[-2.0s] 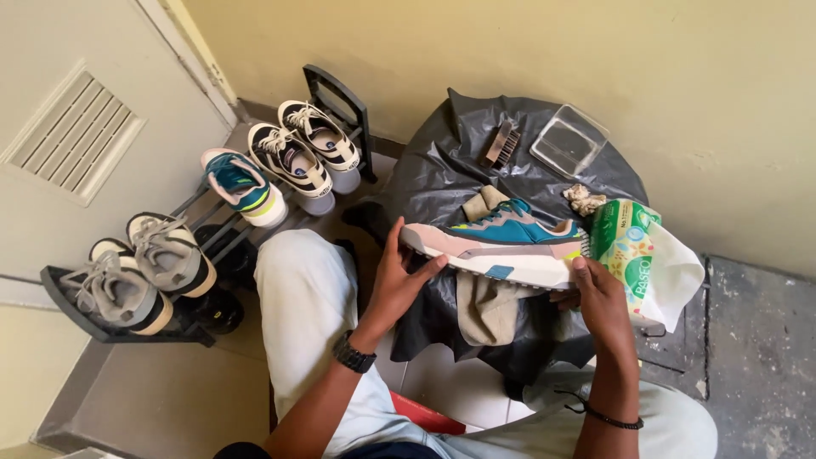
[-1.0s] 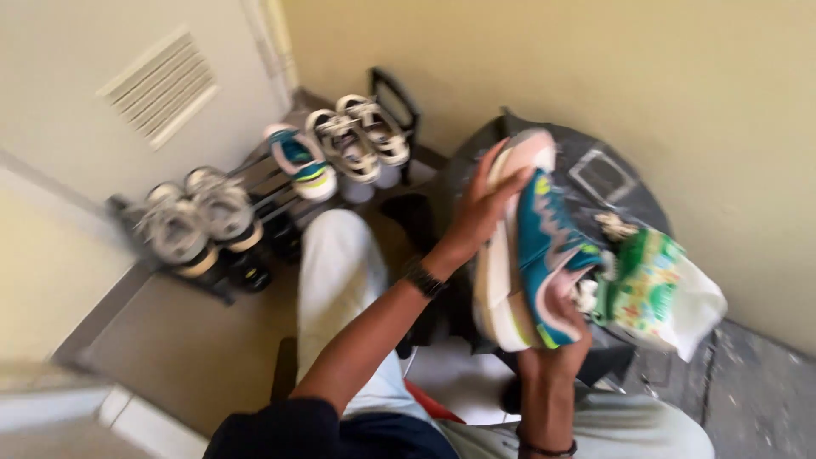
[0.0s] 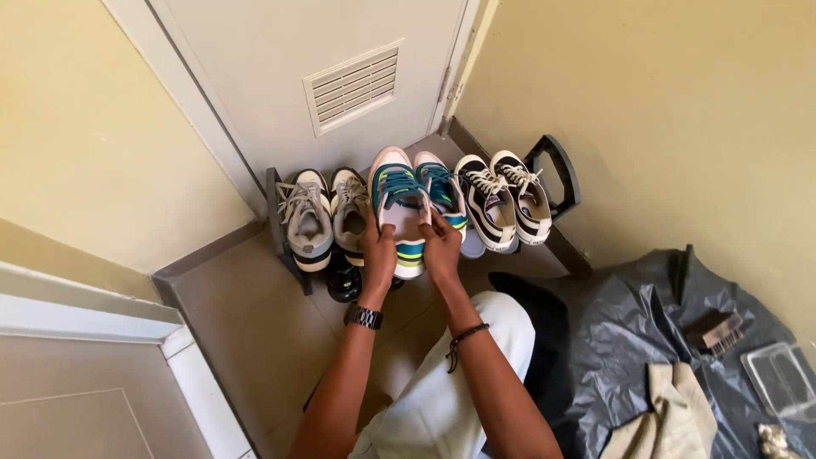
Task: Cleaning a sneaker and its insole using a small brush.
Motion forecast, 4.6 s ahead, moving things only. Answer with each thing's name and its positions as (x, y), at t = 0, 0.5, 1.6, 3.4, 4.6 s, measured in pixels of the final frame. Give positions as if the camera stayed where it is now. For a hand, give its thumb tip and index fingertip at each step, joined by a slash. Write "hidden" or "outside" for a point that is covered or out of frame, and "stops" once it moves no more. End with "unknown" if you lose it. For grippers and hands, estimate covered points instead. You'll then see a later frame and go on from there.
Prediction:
left hand: (389, 221)/(369, 197) (385, 212)/(374, 195) (397, 224)/(380, 210) (472, 293)/(461, 290) (465, 261)/(457, 270)
right hand: (421, 221)/(427, 205) (416, 207)/(426, 202) (414, 228)/(414, 216) (520, 291)/(512, 287) (491, 257)/(491, 264)

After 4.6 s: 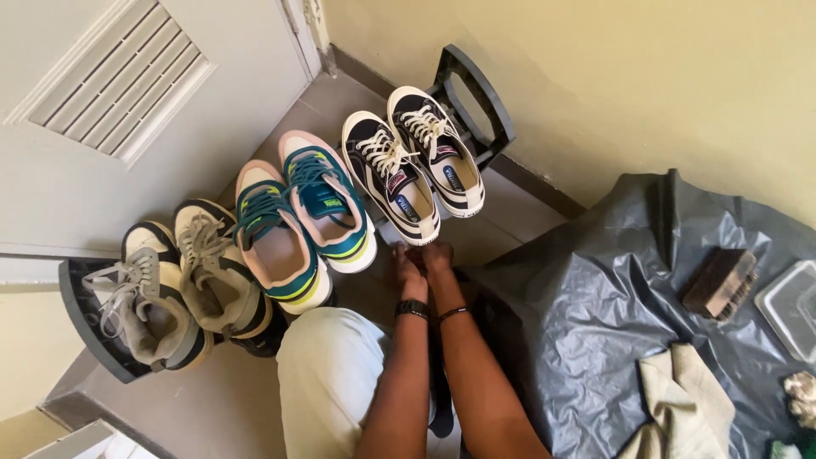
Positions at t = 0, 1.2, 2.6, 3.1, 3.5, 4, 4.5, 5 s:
grey flip-flop: (395, 237) outside outside outside outside outside outside outside
left hand: (395, 240)/(394, 247) outside/(479, 442) outside outside outside outside outside outside
right hand: (424, 226)/(429, 229) (504, 458)/(512, 428) outside outside outside outside outside outside

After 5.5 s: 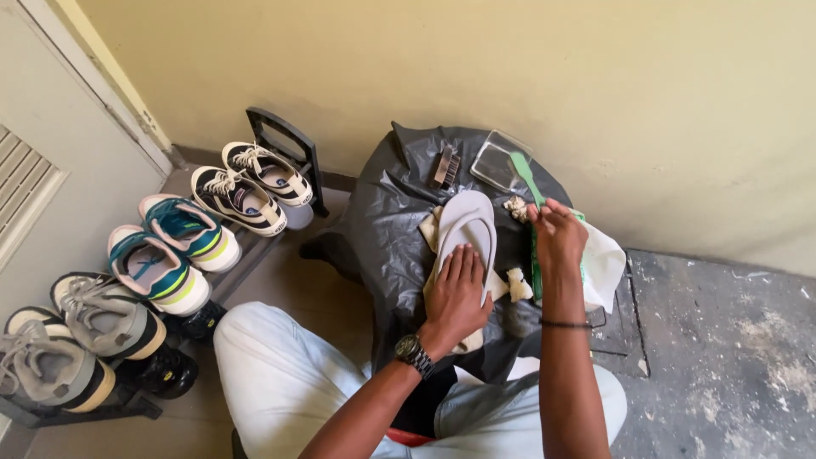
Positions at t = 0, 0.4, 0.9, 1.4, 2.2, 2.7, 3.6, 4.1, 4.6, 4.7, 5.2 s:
green plastic brush: (528, 179) (515, 262) (468, 279) (465, 269) (461, 251) (463, 274) (468, 268) (463, 274) (458, 279) (450, 264) (461, 269)
left hand: (491, 293)/(478, 256) (497, 307)/(477, 275) (462, 317)/(466, 295) (456, 317)/(462, 302) (451, 317)/(452, 292) (457, 315)/(465, 297) unknown
right hand: (547, 213)/(550, 204) (522, 314)/(525, 293) (490, 330)/(486, 307) (469, 329)/(467, 295) (457, 292)/(456, 294) (446, 330)/(447, 327) (457, 302)/(458, 295) unknown

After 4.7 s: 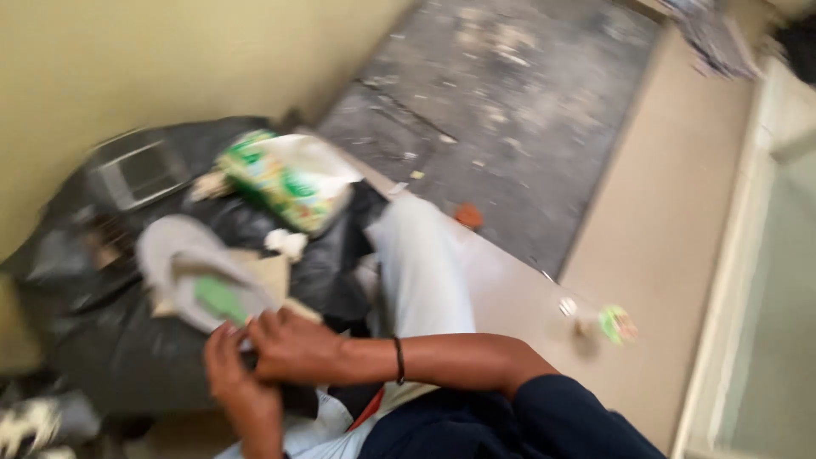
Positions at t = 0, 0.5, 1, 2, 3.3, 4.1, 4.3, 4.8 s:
green plastic brush: (226, 303) (235, 299) (243, 302) (225, 284) (231, 298) (264, 305) (256, 298) (249, 263)
left hand: (256, 346)/(239, 327) (256, 344)/(257, 318) (257, 345)/(251, 317) (252, 346)/(246, 321) (253, 344)/(248, 324) (261, 337)/(258, 325) (268, 337)/(258, 320) (254, 344)/(249, 323)
right hand: (261, 359)/(265, 354) (276, 333)/(272, 330) (286, 325)/(284, 326) (267, 317)/(271, 313) (280, 319)/(279, 318) (324, 328)/(311, 327) (310, 324)/(294, 320) (281, 299)/(281, 300)

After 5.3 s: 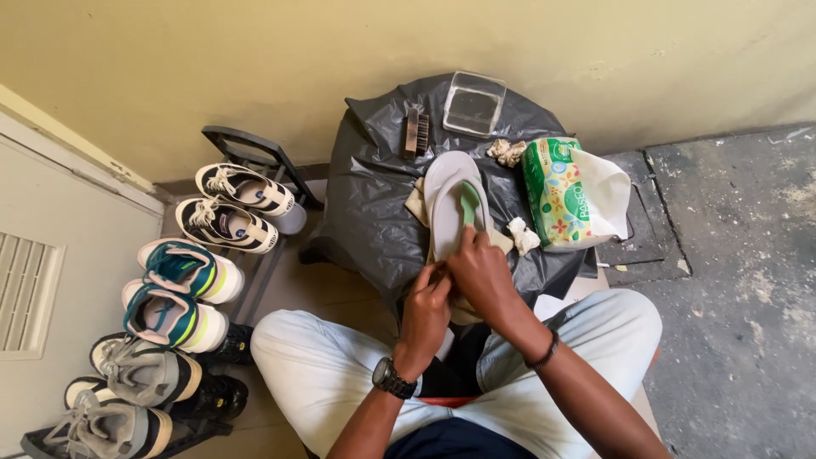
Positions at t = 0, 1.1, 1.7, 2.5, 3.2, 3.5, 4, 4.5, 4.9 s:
green plastic brush: (468, 213) (474, 262) (489, 267) (464, 252) (450, 211) (450, 238) (439, 222) (490, 174) (494, 216)
left hand: (442, 287)/(452, 267) (452, 288)/(458, 271) (473, 296)/(442, 264) (474, 278)/(428, 246) (484, 285)/(428, 248) stops
right hand: (465, 257)/(466, 260) (483, 321)/(474, 305) (514, 324)/(499, 296) (468, 279)/(477, 260) (467, 240)/(459, 225) (473, 254)/(465, 244) (461, 245)/(454, 238) (502, 197)/(501, 192) (501, 244)/(499, 231)

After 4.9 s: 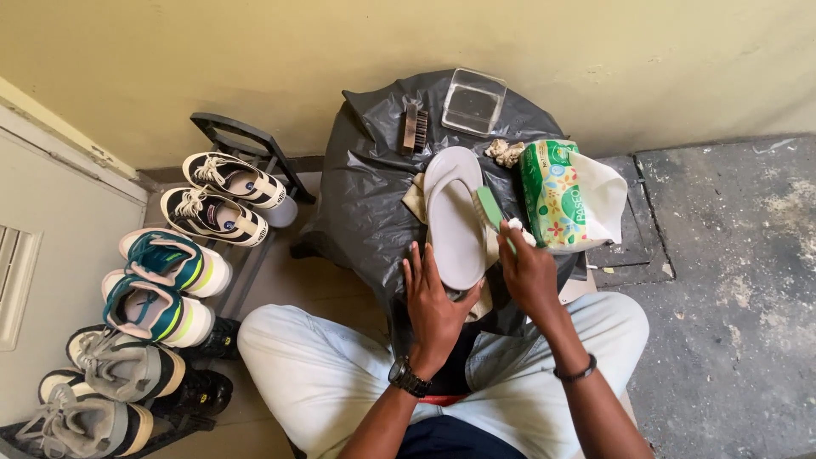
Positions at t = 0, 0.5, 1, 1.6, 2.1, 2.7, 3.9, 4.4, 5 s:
green plastic brush: (493, 214) (498, 264) (493, 253) (479, 168) (470, 157) (461, 162) (462, 203) (460, 269) (477, 262)
right hand: (499, 242)/(497, 230) (506, 297)/(502, 289) (498, 280)/(500, 269) (494, 193)/(484, 174) (500, 168)/(476, 161) (495, 168)/(471, 160) (468, 233)/(464, 209) (472, 304)/(465, 277) (490, 299)/(481, 269)

